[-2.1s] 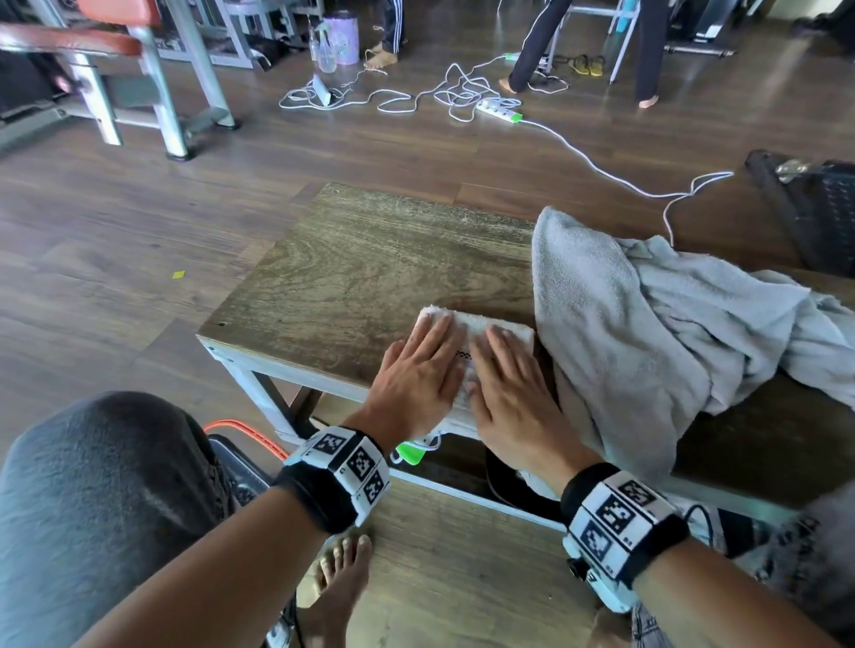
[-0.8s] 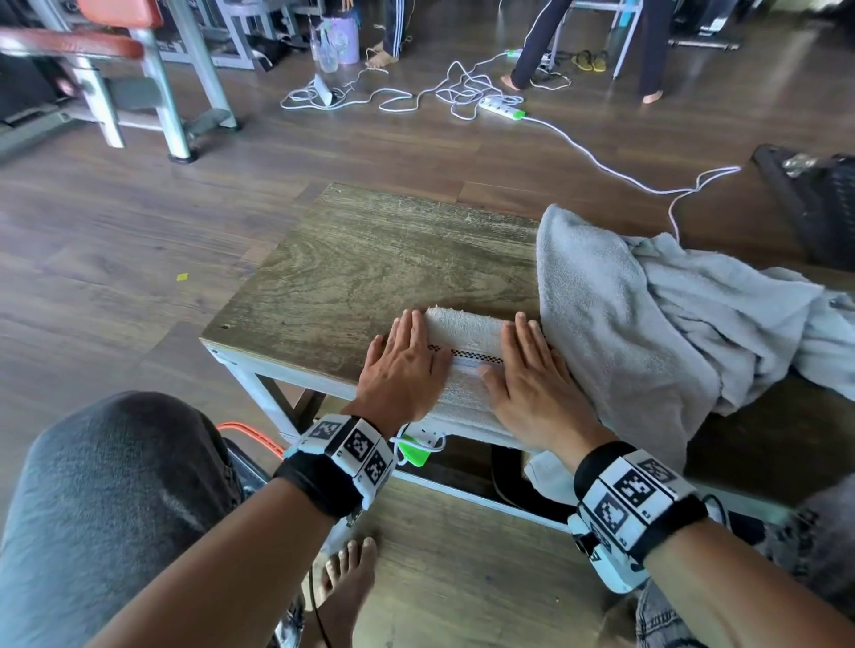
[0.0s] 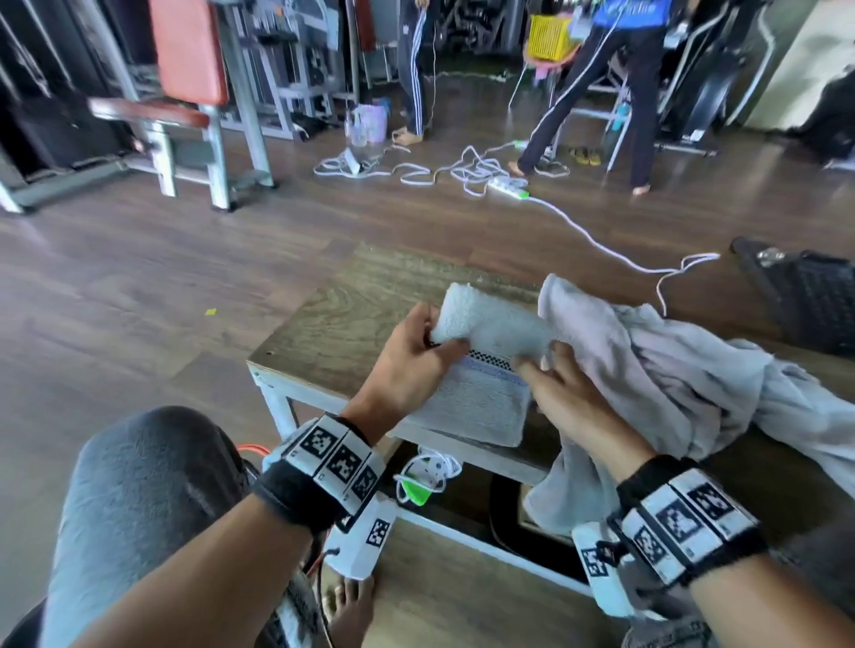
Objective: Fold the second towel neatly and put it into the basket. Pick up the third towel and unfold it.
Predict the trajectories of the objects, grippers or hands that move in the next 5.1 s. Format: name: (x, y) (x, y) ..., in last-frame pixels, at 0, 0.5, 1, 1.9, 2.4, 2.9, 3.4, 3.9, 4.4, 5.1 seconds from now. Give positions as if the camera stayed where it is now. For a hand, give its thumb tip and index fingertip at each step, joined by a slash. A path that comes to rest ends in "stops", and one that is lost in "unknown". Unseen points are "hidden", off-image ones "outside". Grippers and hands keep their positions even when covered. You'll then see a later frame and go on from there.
white towel with checkered stripe: (485, 366) (310, 343) (29, 448) (222, 556) (230, 555) (223, 560) (232, 555) (236, 567) (236, 567) hidden
left hand: (471, 340)/(451, 334) (267, 303)/(250, 293) outside (211, 573)/(208, 569) (215, 581)/(223, 572) (205, 584)/(200, 600) (238, 586)/(240, 595) (186, 532)/(185, 546) (144, 440)/(149, 449) (429, 348)/(433, 359)
right hand: (513, 353)/(535, 337) (366, 351)/(373, 325) (137, 432)/(158, 370) (239, 534)/(233, 540) (240, 537)/(247, 530) (237, 548)/(243, 532) (244, 551)/(246, 557) (188, 494)/(193, 504) (161, 392)/(174, 397) (465, 330)/(476, 328)

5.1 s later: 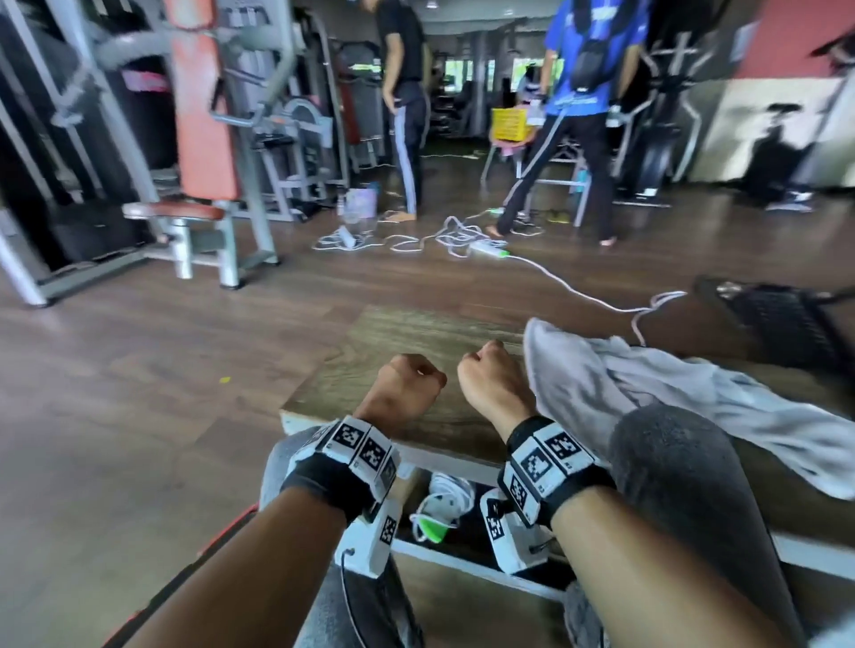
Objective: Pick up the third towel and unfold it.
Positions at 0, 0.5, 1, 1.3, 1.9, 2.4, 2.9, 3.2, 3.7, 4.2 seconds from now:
white towel with checkered stripe: (572, 381) (598, 421) (594, 405) (586, 382) (617, 410) (654, 434) (622, 421) (603, 400) (578, 424) (581, 437)
left hand: (442, 378)/(446, 386) (571, 479)/(562, 465) (555, 410)/(542, 418) (544, 380)/(559, 381) (567, 351)/(577, 355) (600, 355)/(594, 372) (607, 327)/(581, 354) (557, 361)/(529, 378) (569, 354)/(546, 358) (573, 323)/(557, 338)
right hand: (468, 360)/(477, 359) (611, 475)/(643, 449) (624, 416)/(622, 422) (550, 406)/(566, 384) (626, 354)/(621, 353) (675, 362)/(658, 352) (644, 346)/(641, 353) (653, 317)/(639, 312) (620, 348)/(615, 351) (558, 367)/(566, 369)

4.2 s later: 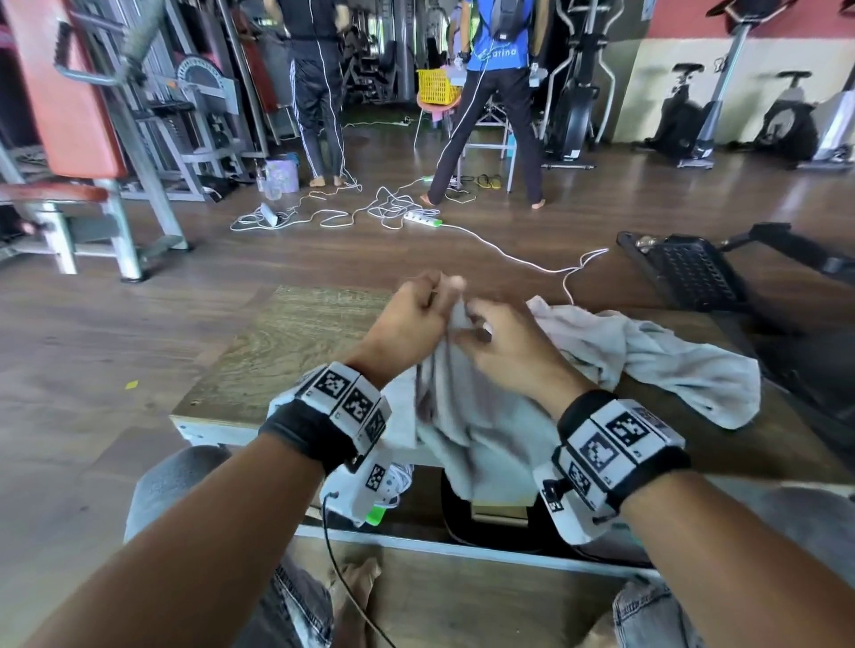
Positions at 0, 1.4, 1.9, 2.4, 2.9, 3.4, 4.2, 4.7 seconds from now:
white towel with checkered stripe: (474, 408) (449, 454) (486, 437) (457, 440) (422, 234) (425, 187) (417, 308) (413, 252)
left hand: (465, 285)/(450, 304) (472, 346)/(442, 364) (395, 350)/(375, 359) (374, 299)/(378, 307) (361, 44)/(365, 56) (334, 137)/(343, 141) (344, 308)/(347, 312) (332, 231)/(339, 238)
right hand: (454, 334)/(463, 336) (513, 309)/(510, 314) (580, 312)/(566, 318) (576, 328)/(561, 325) (524, 61)/(521, 71) (515, 131)/(512, 134) (502, 323)/(500, 333) (496, 235)/(491, 237)

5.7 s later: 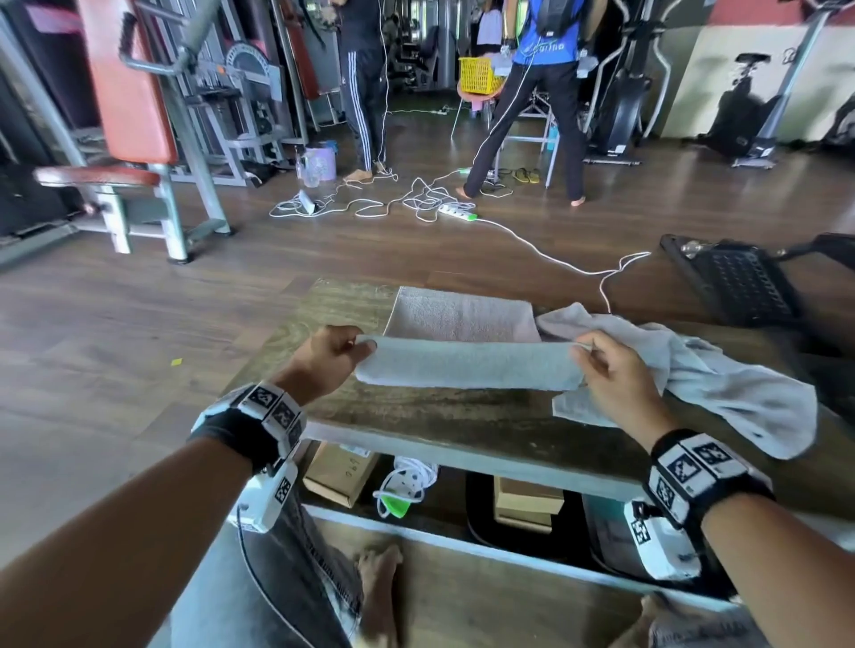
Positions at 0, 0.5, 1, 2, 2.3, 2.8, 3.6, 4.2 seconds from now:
white towel with checkered stripe: (462, 345) (461, 422) (461, 396) (453, 385) (474, 383) (477, 404) (474, 393) (472, 396)
left hand: (369, 343)/(359, 364) (366, 410)/(365, 416) (376, 321)/(377, 334) (394, 332)/(390, 316) (467, 328)/(468, 306) (517, 365)/(510, 357) (514, 355)/(512, 356) (508, 344)/(508, 341)
right hand: (573, 351)/(571, 357) (560, 411)/(562, 427) (553, 322)/(556, 337) (503, 315)/(506, 313) (521, 329)/(522, 326) (520, 366)/(513, 348) (528, 343)/(523, 334) (520, 349)/(522, 337)

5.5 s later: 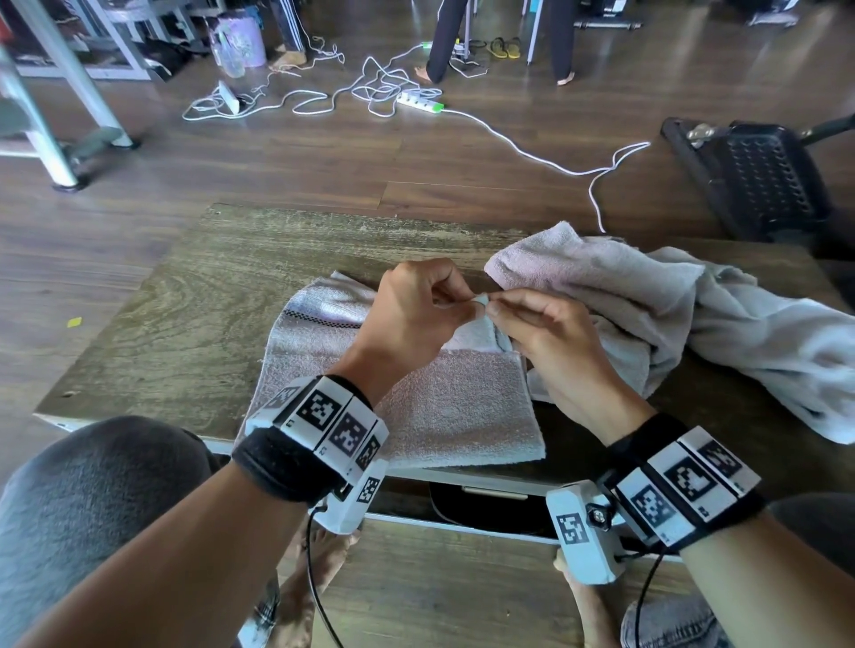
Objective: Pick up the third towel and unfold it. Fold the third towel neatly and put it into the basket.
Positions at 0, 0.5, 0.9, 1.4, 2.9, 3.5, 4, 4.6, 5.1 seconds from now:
white towel with checkered stripe: (417, 387) (421, 386) (420, 388) (424, 399) (397, 377) (345, 270) (372, 419) (380, 387) (358, 286)
left hand: (480, 309)/(466, 306) (481, 303)/(473, 303) (483, 314)/(468, 315) (448, 349)/(435, 339) (170, 225)/(150, 203) (133, 279)/(114, 265) (219, 401)/(220, 393) (264, 347)/(261, 339) (210, 261)/(199, 256)
right hand: (489, 313)/(485, 299) (488, 307)/(487, 292) (486, 314)/(482, 303) (542, 295)/(531, 288) (666, 149)/(638, 144) (568, 224)/(549, 228) (517, 356)/(507, 351) (470, 326)/(473, 333) (510, 249)/(504, 247)

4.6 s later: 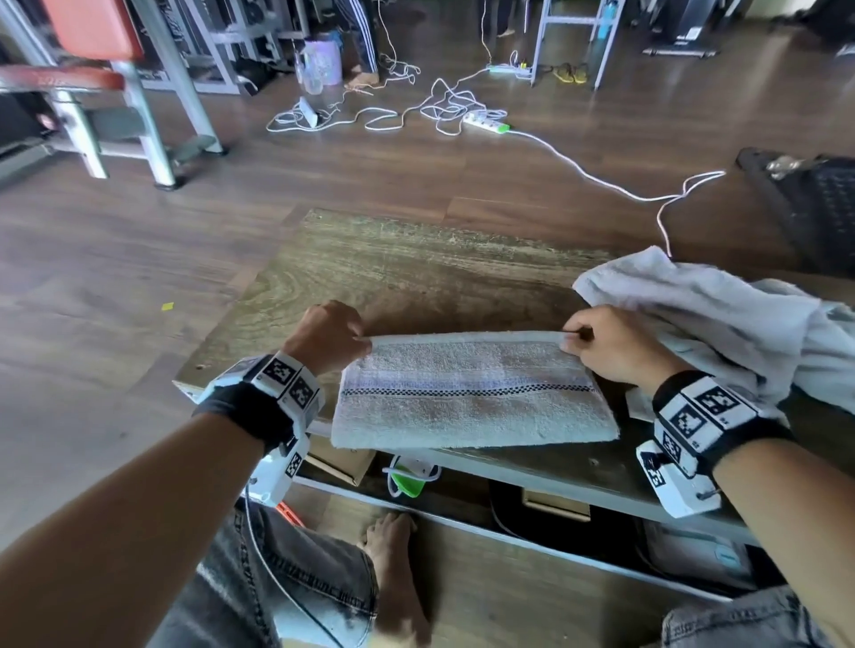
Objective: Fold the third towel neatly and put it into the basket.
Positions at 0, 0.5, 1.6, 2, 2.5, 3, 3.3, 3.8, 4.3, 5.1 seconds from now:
white towel with checkered stripe: (472, 390) (481, 293) (486, 371) (486, 374) (496, 388) (489, 386) (493, 387) (489, 387) (478, 386) (469, 373)
left hand: (368, 342)/(365, 334) (355, 260)/(347, 255) (371, 368)/(351, 398) (397, 409)/(399, 378) (481, 371)/(483, 354) (501, 373)/(499, 333) (497, 377)/(478, 332) (470, 379)/(447, 333) (425, 374)/(403, 332) (421, 406)/(364, 375)
right hand: (563, 340)/(564, 347) (628, 269)/(624, 267) (625, 386)/(627, 400) (589, 426)/(581, 409) (534, 379)/(531, 360) (513, 384)/(508, 337) (515, 383)/(531, 338) (535, 389)/(563, 345) (535, 388)/(590, 352) (523, 446)/(537, 396)

